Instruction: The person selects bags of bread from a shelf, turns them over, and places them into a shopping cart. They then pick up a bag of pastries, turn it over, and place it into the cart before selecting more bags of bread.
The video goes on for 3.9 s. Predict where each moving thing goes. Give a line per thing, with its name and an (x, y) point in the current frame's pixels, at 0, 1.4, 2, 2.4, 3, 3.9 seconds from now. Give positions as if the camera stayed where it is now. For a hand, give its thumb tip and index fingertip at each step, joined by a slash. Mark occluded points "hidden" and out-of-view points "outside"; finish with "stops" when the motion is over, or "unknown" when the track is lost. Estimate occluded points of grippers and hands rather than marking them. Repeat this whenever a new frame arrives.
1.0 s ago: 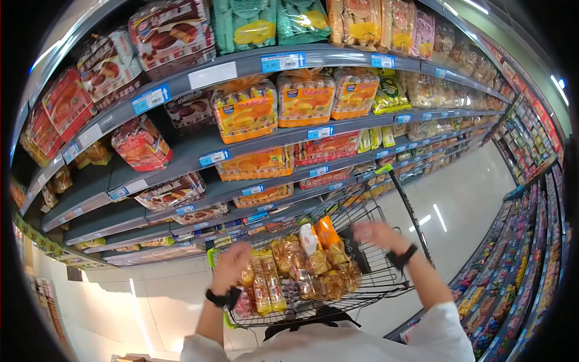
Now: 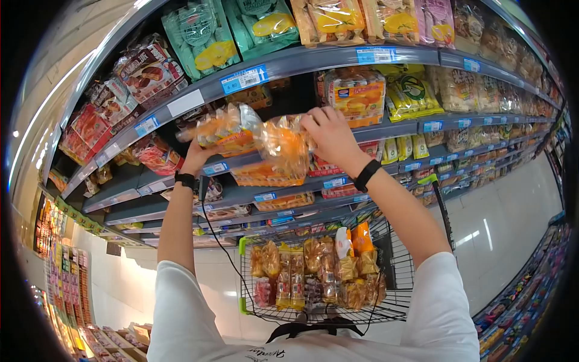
orange bag of egg yolk pies: (226, 129) (210, 309) (208, 334) (215, 330) (215, 331) (220, 336)
orange bag of egg yolk pies: (285, 145) (257, 317) (294, 325) (299, 329) (293, 335) (294, 334)
left hand: (220, 147)/(215, 131) (206, 321)/(212, 306) outside/(200, 327) (196, 346)/(200, 323) (194, 345)/(201, 326) (193, 343)/(205, 329)
right hand: (315, 141)/(306, 124) (254, 335)/(261, 318) (299, 345)/(286, 329) (306, 349)/(294, 334) (298, 354)/(289, 340) (296, 350)/(286, 336)

